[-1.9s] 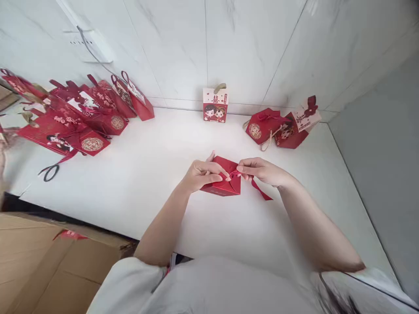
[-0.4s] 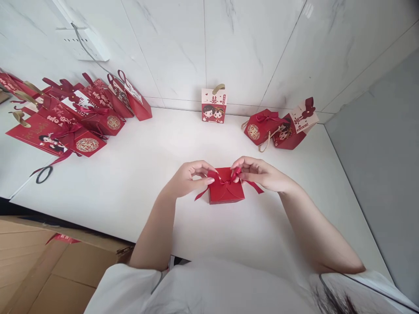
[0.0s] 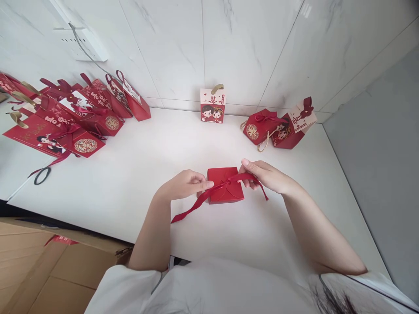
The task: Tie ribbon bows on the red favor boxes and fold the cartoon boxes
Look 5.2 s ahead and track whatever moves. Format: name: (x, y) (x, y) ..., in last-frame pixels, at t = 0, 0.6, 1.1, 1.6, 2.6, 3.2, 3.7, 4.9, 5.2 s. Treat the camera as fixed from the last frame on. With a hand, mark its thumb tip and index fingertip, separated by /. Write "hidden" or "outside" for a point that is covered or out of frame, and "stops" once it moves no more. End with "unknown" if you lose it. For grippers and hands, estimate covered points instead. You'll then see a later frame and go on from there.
left hand: (212, 183)/(204, 194) (212, 176)/(208, 182) (213, 176)/(214, 182) (221, 177)/(228, 178) (224, 173)/(227, 175) (229, 188)/(232, 186) (228, 180)/(228, 193) (221, 181)/(231, 182) (223, 180)/(230, 183)
right hand: (242, 161)/(246, 185) (241, 164)/(241, 173) (241, 167)/(240, 173) (241, 173)/(237, 177) (235, 180)/(230, 179) (231, 184)/(231, 180) (228, 184)/(232, 183) (235, 175)/(232, 176) (233, 177)/(232, 182)

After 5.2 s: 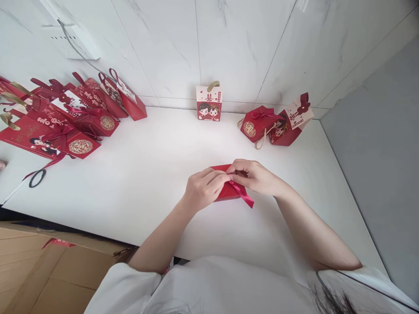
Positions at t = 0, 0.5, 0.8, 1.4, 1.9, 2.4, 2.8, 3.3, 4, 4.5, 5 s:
left hand: (220, 179)/(227, 182) (220, 179)/(224, 177) (219, 180)/(219, 179) (220, 180)/(216, 190) (220, 181)/(216, 188) (213, 183)/(211, 188) (221, 197)/(222, 187) (233, 194)/(228, 185) (226, 179)/(221, 173) (223, 181)/(226, 181) (215, 171)/(212, 175)
right hand: (230, 176)/(229, 181) (230, 177)/(229, 180) (232, 176)/(231, 181) (234, 175)/(235, 181) (240, 175)/(245, 180) (251, 173)/(255, 176) (245, 168)/(248, 175) (238, 195)/(231, 182) (241, 180)/(239, 180) (250, 187)/(256, 189) (250, 164)/(242, 166)

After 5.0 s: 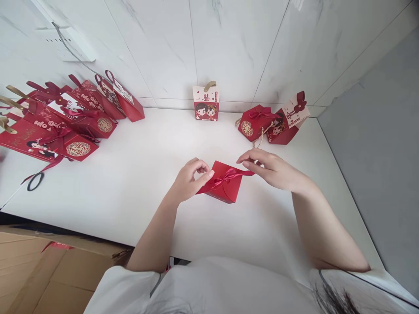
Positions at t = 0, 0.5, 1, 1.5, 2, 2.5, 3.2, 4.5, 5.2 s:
red favor box with satin ribbon: (224, 182) (227, 190) (225, 191) (227, 180) (230, 179) (231, 179) (230, 178) (225, 175) (222, 174)
left hand: (212, 172)/(209, 175) (214, 187)/(209, 185) (211, 191)/(213, 193) (218, 175)/(209, 180) (222, 176)/(220, 172) (217, 177)/(222, 175) (215, 175)/(212, 179) (211, 169)/(204, 177) (206, 163)/(202, 173)
right hand: (246, 163)/(239, 166) (237, 173)/(238, 176) (228, 185)/(232, 186) (231, 179)/(226, 181) (248, 164)/(241, 164) (240, 176)/(241, 179) (239, 170)/(246, 177) (237, 166)/(248, 173) (236, 164)/(244, 172)

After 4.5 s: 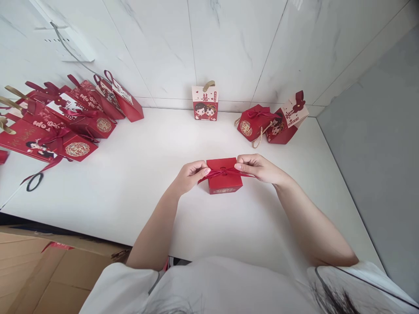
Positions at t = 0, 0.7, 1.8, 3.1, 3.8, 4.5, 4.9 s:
left hand: (210, 169)/(203, 177) (205, 163)/(201, 173) (226, 179)/(224, 178) (227, 197)/(220, 207) (208, 172)/(213, 175) (211, 170)/(212, 175) (205, 168)/(209, 172)
right hand: (236, 166)/(247, 173) (235, 164)/(243, 172) (232, 166)/(237, 172) (226, 171)/(227, 172) (220, 180)/(215, 175) (212, 192)/(210, 181) (212, 191)/(210, 192)

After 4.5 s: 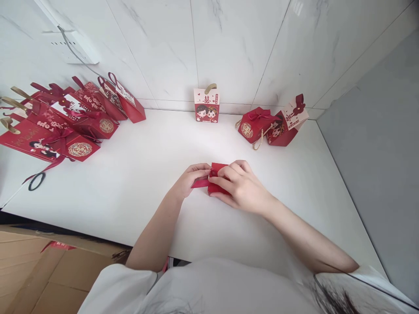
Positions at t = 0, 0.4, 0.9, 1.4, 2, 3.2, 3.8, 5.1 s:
left hand: (212, 171)/(213, 175) (207, 169)/(210, 173) (204, 165)/(202, 172) (218, 173)/(203, 173) (218, 175)/(207, 172) (217, 174)/(217, 176) (205, 164)/(203, 170) (208, 172)/(193, 183)
right hand: (213, 193)/(211, 182) (213, 191)/(211, 192) (221, 197)/(214, 201) (232, 193)/(231, 201) (244, 205)/(246, 210) (232, 199)/(235, 207) (236, 171)/(234, 164) (233, 169)/(237, 177)

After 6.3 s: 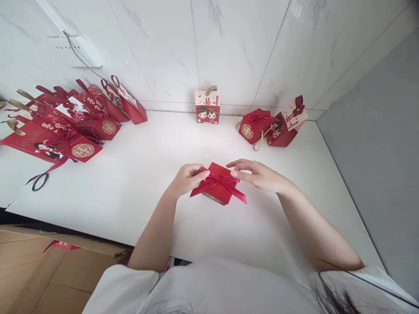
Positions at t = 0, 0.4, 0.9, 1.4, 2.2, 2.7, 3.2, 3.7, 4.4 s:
red favor box with satin ribbon: (219, 183) (221, 176) (220, 173) (219, 174) (217, 174) (215, 176) (217, 176) (221, 188) (221, 185)
left hand: (209, 171)/(202, 181) (206, 171)/(199, 183) (219, 172)/(220, 170) (217, 172)/(218, 171) (216, 172)/(217, 170) (210, 165)/(214, 167) (207, 172)/(205, 175) (211, 181)/(204, 187) (212, 176)/(202, 190)
right hand: (232, 173)/(235, 181) (235, 167)/(239, 173) (221, 185)/(216, 187) (215, 187)/(210, 189) (214, 189)/(209, 190) (217, 196)/(209, 189) (229, 168)/(228, 169) (233, 184)/(242, 190) (234, 176)/(244, 182)

